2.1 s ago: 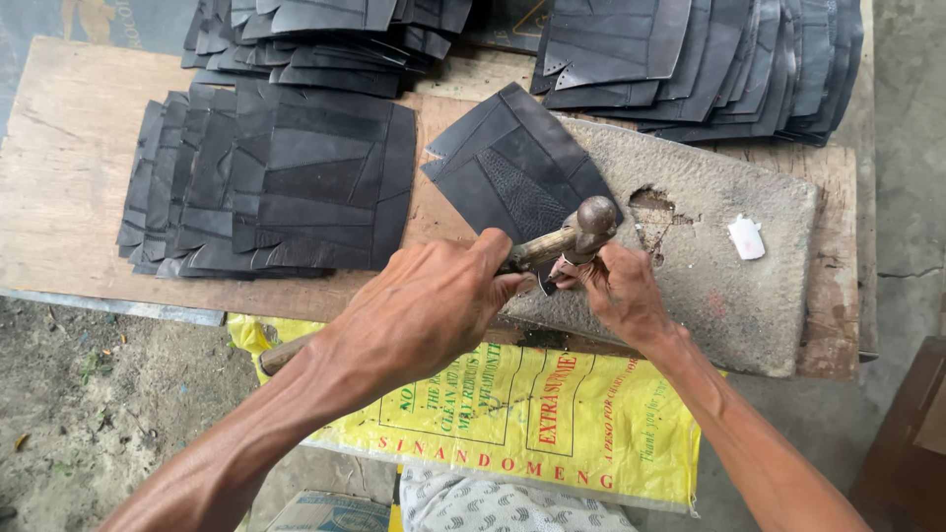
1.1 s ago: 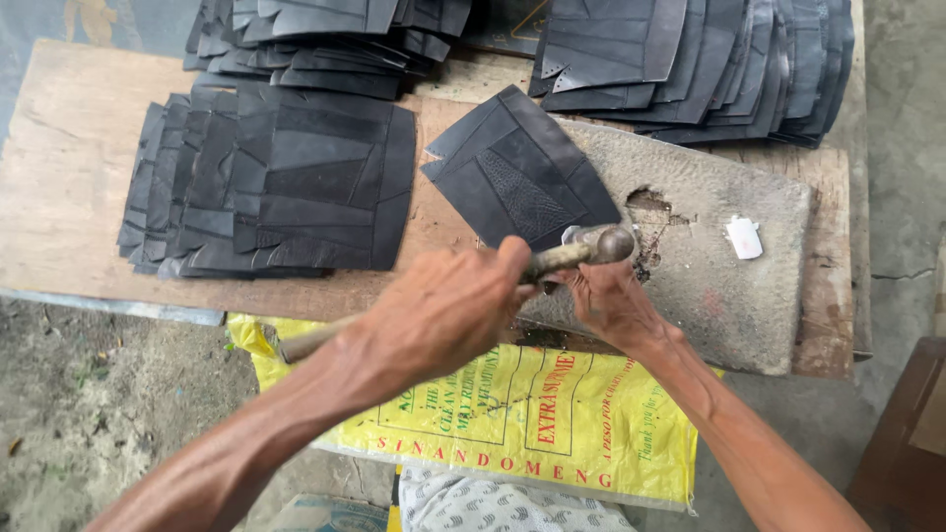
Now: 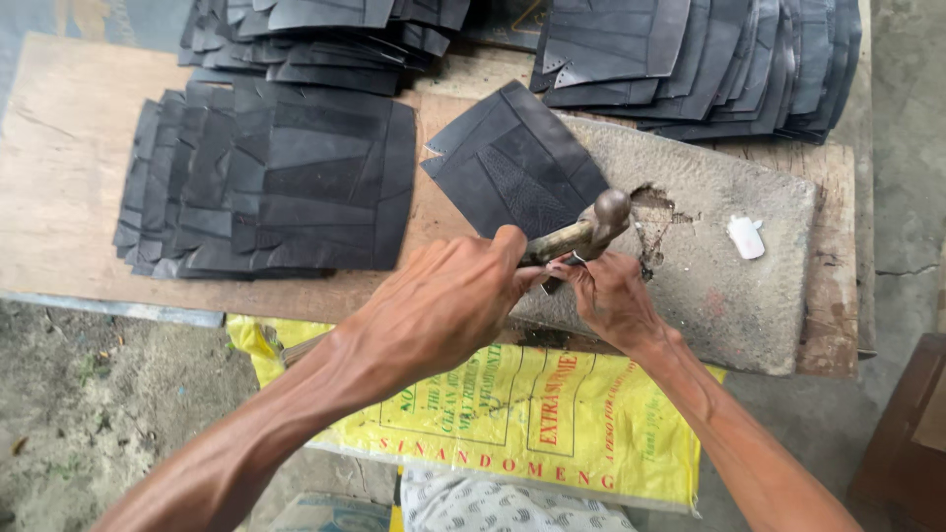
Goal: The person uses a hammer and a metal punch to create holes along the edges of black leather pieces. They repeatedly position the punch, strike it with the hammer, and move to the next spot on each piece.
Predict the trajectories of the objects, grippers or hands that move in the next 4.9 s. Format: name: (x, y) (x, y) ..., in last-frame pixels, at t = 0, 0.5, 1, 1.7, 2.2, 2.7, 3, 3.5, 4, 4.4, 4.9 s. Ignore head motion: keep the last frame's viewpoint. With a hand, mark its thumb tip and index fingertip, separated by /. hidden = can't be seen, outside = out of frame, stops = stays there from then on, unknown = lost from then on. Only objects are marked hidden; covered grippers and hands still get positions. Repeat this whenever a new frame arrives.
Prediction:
ball-peen hammer with wooden handle: (503, 262) (490, 256) (526, 260) (368, 306) (397, 305) stops
thin metal punch: (572, 267) (579, 253) (564, 322) (536, 456) (613, 296) (681, 270) (675, 267) (684, 258) (602, 354) (687, 298) (710, 286)
black patchwork leather piece with textured patch: (516, 174) (516, 174) (516, 174) (516, 174) (545, 107) (620, 5) (667, 20) stops
black patchwork leather piece with smooth patches: (333, 179) (333, 179) (333, 179) (333, 179) (333, 179) (333, 179) (333, 179) (333, 179) (301, 164) (537, 196) (598, 188)
left hand: (538, 270)/(494, 281) (523, 268)/(474, 273) (565, 260)/(540, 258) (447, 278)/(439, 250) (502, 143)/(487, 106) (587, 22)/outside (643, 53)/(592, 14) (357, 164)/(319, 118) (287, 161)/(283, 125) (505, 223)/(491, 199) (589, 331)/(588, 310)
right hand: (561, 269)/(559, 264) (566, 251)/(565, 247) (565, 262)/(558, 265) (507, 463)/(498, 438) (615, 290)/(597, 298) (686, 266)/(666, 274) (677, 257)/(661, 267) (688, 250)/(668, 255) (597, 353)/(582, 362) (697, 287)/(675, 293) (731, 274)/(706, 273)

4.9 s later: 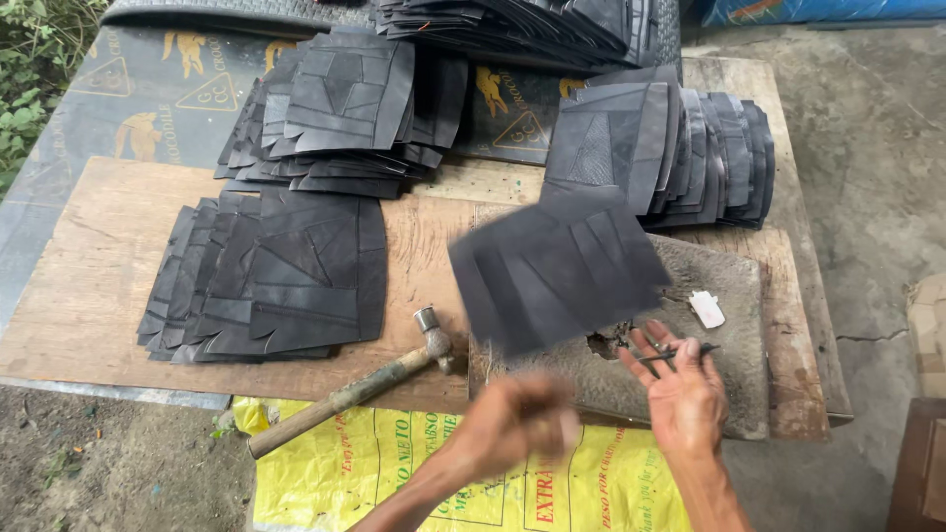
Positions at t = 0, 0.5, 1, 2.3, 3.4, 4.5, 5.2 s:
ball-peen hammer with wooden handle: (370, 386) (370, 386) (370, 386) (386, 354) (495, 339) (486, 331) (481, 329)
thin metal punch: (674, 353) (641, 356) (613, 351) (547, 340) hidden (546, 331) (557, 329)
black patchwork leather piece with smooth patches: (559, 272) (560, 303) (556, 283) (546, 265) stops
left hand: (564, 393)/(563, 374) (509, 350)/(492, 321) (495, 300)/(494, 260) (418, 347)/(402, 351) (524, 359)/(531, 321) (502, 349)/(480, 348) (498, 343)/(475, 345)
right hand: (690, 341)/(669, 341) (650, 347)/(628, 334) (615, 350)/(602, 348) (542, 339)/(537, 344) (545, 353)/(541, 350) (538, 338)/(541, 341) (550, 322)/(543, 322)

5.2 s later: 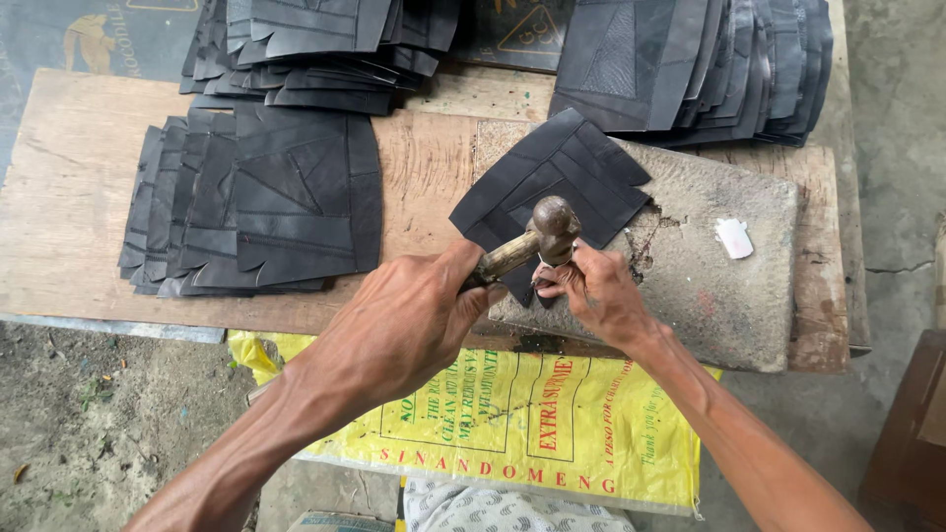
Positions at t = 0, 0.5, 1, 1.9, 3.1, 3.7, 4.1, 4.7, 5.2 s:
ball-peen hammer with wooden handle: (463, 281) (461, 282) (485, 289) (467, 276) (461, 283) (464, 286) (499, 278) (470, 285) (515, 278)
left hand: (486, 294)/(461, 295) (486, 298)/(459, 299) (511, 294)/(484, 302) (499, 292)/(473, 285) (491, 295)/(456, 297) (494, 297)/(461, 300) (550, 297)/(530, 263) (500, 294)/(463, 301) (563, 291)/(546, 272)
right hand: (546, 267)/(539, 266) (540, 270)/(538, 272) (534, 282)/(539, 284) (542, 265)/(542, 271) (557, 287)/(555, 287) (557, 288)/(550, 287) (567, 296)/(549, 294) (556, 280)/(554, 282) (553, 300)/(551, 306)

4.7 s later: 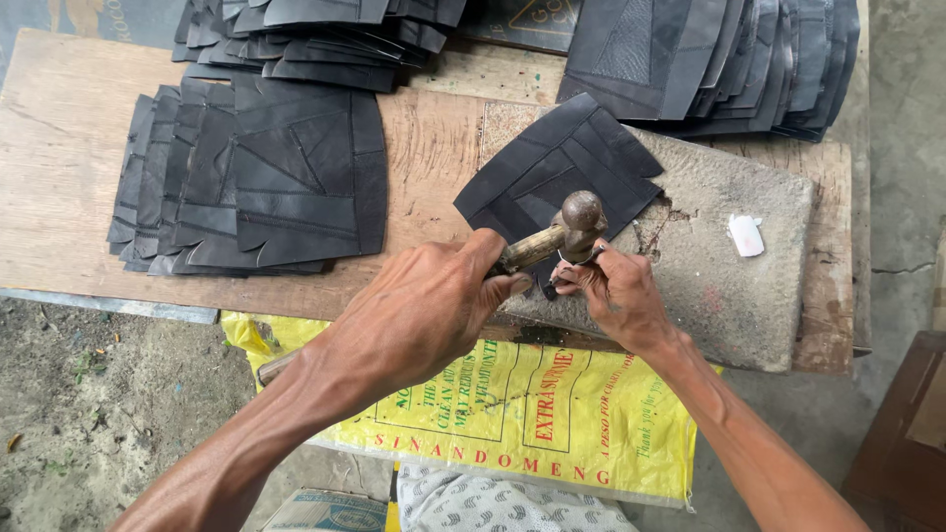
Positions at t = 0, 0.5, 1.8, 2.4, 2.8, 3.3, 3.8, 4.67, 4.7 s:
ball-peen hammer with wooden handle: (480, 270) (536, 266) (509, 260) (494, 289) (492, 279) (537, 238) (504, 263) (438, 211) (426, 206)
thin metal punch: (573, 265) hidden (576, 261) (575, 267) (574, 271) hidden hidden (604, 329) (618, 318)
black patchwork leather piece with smooth patches: (559, 189) (559, 189) (559, 189) (559, 189) (559, 189) (559, 189) (559, 189) (548, 207) (537, 211)
left hand: (512, 281)/(472, 286) (589, 282)/(567, 261) (543, 283)/(500, 273) (521, 304)/(492, 305) (523, 294)/(485, 294) (593, 273)/(590, 205) (543, 277)/(508, 276) (474, 225)/(447, 199) (462, 222)/(439, 195)
right hand: (565, 268)/(562, 269) (561, 288)/(557, 293) (557, 269)/(556, 266) (571, 260)/(565, 263) (572, 258)/(569, 260) (578, 279)/(574, 261) (563, 267)/(568, 266) (597, 327)/(587, 322) (611, 318)/(600, 314)

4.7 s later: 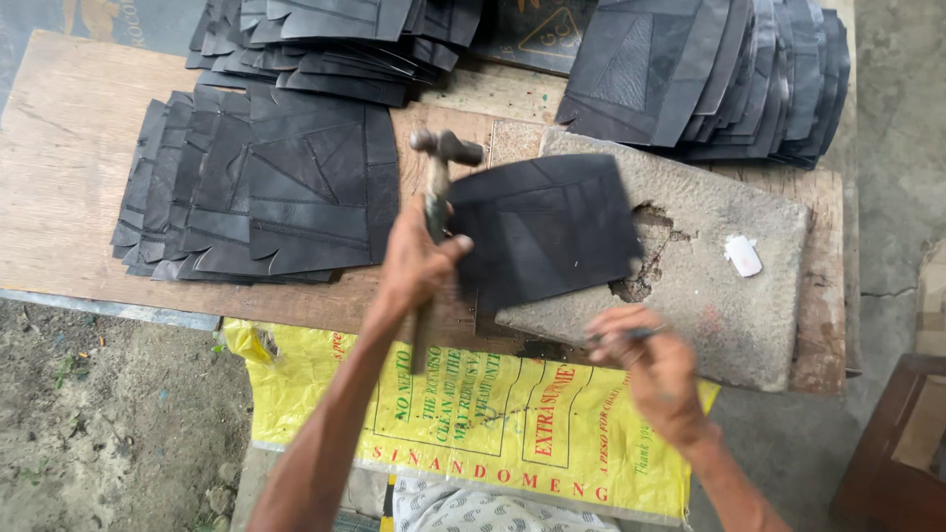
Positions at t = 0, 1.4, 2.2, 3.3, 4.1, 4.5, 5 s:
ball-peen hammer with wooden handle: (435, 222) (430, 122) (430, 234) (522, 280) (477, 286) (528, 269) (481, 271)
thin metal punch: (621, 337) (585, 280) (566, 275) hidden (562, 276) (565, 271) (570, 265)
black patchwork leather piece with smooth patches: (544, 231) (509, 191) (515, 197) stops
left hand: (469, 239)/(447, 212) (451, 143)/(443, 118) (476, 234)/(440, 244) (575, 295)/(542, 273) (510, 297)/(473, 301) (591, 273)/(547, 262) (518, 281)/(475, 282)
right hand: (614, 337)/(603, 332) (578, 284)/(571, 280) (561, 277)/(553, 279) (564, 290)/(547, 279) (565, 268)/(551, 273) (562, 277)/(560, 276) (558, 263)/(555, 262)

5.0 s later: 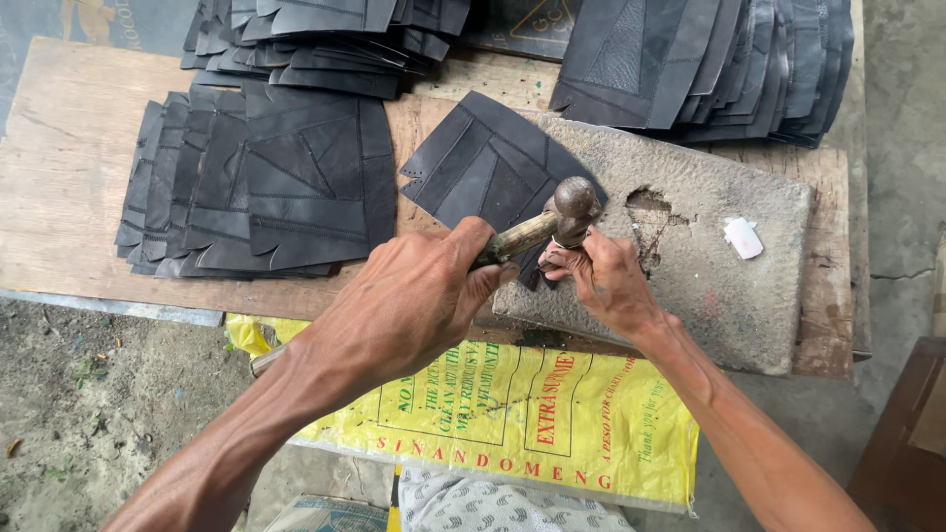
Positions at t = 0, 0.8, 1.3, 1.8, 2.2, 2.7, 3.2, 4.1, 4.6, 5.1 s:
ball-peen hammer with wooden handle: (467, 260) (497, 262) (471, 266) (484, 268) (503, 254) (448, 240) (440, 235) (437, 245) (466, 262) (496, 281)
thin metal punch: (563, 253) (565, 256) (566, 258) (568, 265) (572, 257) (577, 247) (558, 267) (552, 270) (556, 270) hidden
left hand: (504, 269)/(462, 271) (534, 262)/(499, 265) (513, 278)/(469, 276) (532, 282)/(485, 276) (528, 272)/(502, 265) (496, 234)/(455, 221) (480, 233)/(448, 217) (487, 260)/(451, 250) (520, 286)/(489, 263) (557, 295)/(537, 264)
right hand: (551, 251)/(549, 250) (553, 255)/(548, 253) (570, 244)/(554, 247) (559, 248)/(550, 252) (551, 250)/(553, 255) (571, 244)/(569, 248) (546, 270)/(545, 275) (542, 272)/(538, 277) (550, 278)/(546, 273) (542, 293)/(533, 294)

